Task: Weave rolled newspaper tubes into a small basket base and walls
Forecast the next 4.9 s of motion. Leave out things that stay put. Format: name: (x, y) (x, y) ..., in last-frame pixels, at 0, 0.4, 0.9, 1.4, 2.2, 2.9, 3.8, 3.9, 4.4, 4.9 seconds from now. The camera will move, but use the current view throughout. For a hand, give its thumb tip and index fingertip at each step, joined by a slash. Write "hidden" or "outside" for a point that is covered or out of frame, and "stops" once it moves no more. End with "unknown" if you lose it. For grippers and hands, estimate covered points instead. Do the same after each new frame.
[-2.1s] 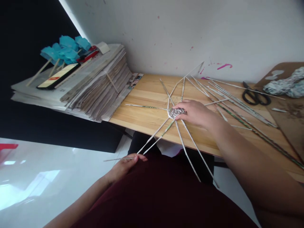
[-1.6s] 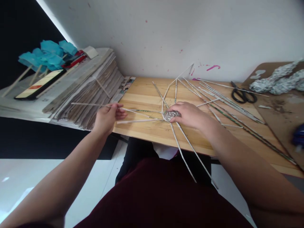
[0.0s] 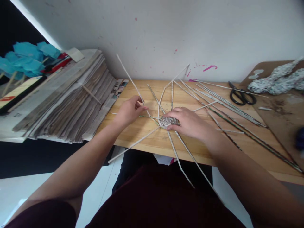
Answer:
left hand: (147, 107)/(144, 106) (160, 113)/(157, 113) (156, 109)/(157, 110) (153, 111)/(152, 111) (155, 110)/(156, 111) (164, 109)/(163, 109) (162, 118)/(160, 117) (161, 125)/(158, 122) (153, 119)/(155, 121) (157, 116)/(157, 118)
right hand: (166, 128)/(163, 119) (166, 128)/(163, 118) (166, 128)/(162, 118) (166, 127)/(161, 122) (167, 126)/(161, 125) (167, 127)/(160, 116) (166, 127)/(163, 119) stops

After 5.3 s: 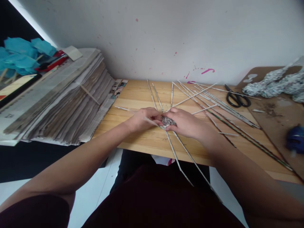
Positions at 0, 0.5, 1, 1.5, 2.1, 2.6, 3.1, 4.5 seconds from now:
left hand: (162, 124)/(159, 123) (158, 128)/(159, 129) (157, 129)/(158, 131) (158, 124)/(158, 125) (158, 125)/(157, 127) (154, 127)/(152, 128) (157, 126)/(151, 125) (157, 120)/(158, 123)

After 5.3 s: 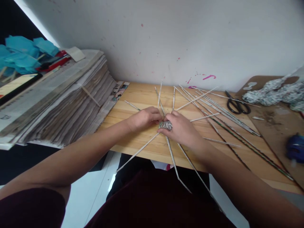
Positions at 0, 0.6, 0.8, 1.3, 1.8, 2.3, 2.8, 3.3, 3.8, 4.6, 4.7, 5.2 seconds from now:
woven newspaper basket base with spokes: (165, 125) (165, 125) (165, 126) (165, 126) (166, 124) (168, 125) (171, 126) stops
left hand: (162, 122)/(162, 123) (156, 111)/(154, 114) (161, 120)/(157, 120) (159, 119)/(158, 120) (160, 118)/(162, 119) (168, 123)/(167, 125) (175, 132)/(169, 125) (175, 132)/(169, 121) (175, 132)/(169, 120) (175, 132)/(170, 121) stops
right hand: (159, 130)/(164, 123) (159, 130)/(164, 122) (159, 130)/(164, 122) (159, 130)/(164, 122) (161, 128)/(166, 119) (169, 128)/(166, 120) (176, 124)/(170, 114) (177, 113)/(175, 114) (175, 112)/(176, 116) (180, 117)/(174, 115) (181, 116)/(176, 116) (183, 119)/(180, 120)

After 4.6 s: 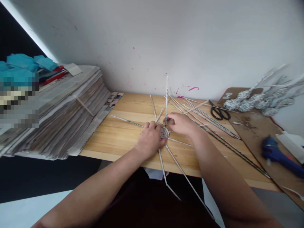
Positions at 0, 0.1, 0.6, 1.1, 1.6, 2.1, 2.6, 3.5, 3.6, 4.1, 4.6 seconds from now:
right hand: (170, 124)/(165, 122) (170, 123)/(166, 123) (172, 126)/(170, 127) (158, 116)/(159, 118) (157, 116)/(158, 117) (160, 120)/(157, 121) (163, 121)/(161, 124) (165, 121)/(164, 123) (166, 121)/(164, 123) (162, 120)/(160, 120) (169, 120)/(166, 121)

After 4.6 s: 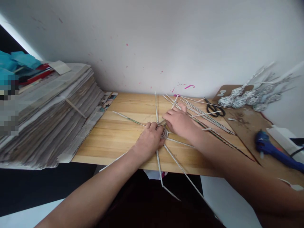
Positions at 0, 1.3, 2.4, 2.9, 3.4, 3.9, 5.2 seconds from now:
right hand: (167, 119)/(164, 121) (170, 125)/(167, 125) (169, 127)/(170, 127) (172, 126)/(170, 129) (175, 131)/(172, 133) (175, 135)/(173, 136) (190, 152)/(194, 160)

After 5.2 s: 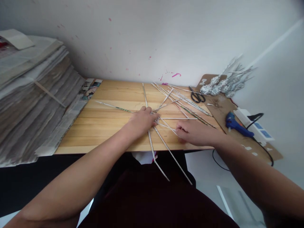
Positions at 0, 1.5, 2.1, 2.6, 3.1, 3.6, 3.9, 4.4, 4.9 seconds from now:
left hand: (155, 123)/(159, 116) (156, 122)/(158, 117) (157, 122)/(157, 118) (156, 122)/(158, 117) (157, 123)/(158, 117) (157, 124)/(158, 116) (157, 125)/(155, 106) (156, 125)/(155, 109) (157, 125)/(156, 114)
right hand: (178, 131)/(182, 138) (161, 135)/(162, 135) (157, 136)/(154, 137) (153, 138)/(151, 141) (149, 139)/(147, 141) (160, 126)/(158, 128) (164, 124)/(162, 127) (167, 109)/(164, 111) (171, 114)/(164, 114)

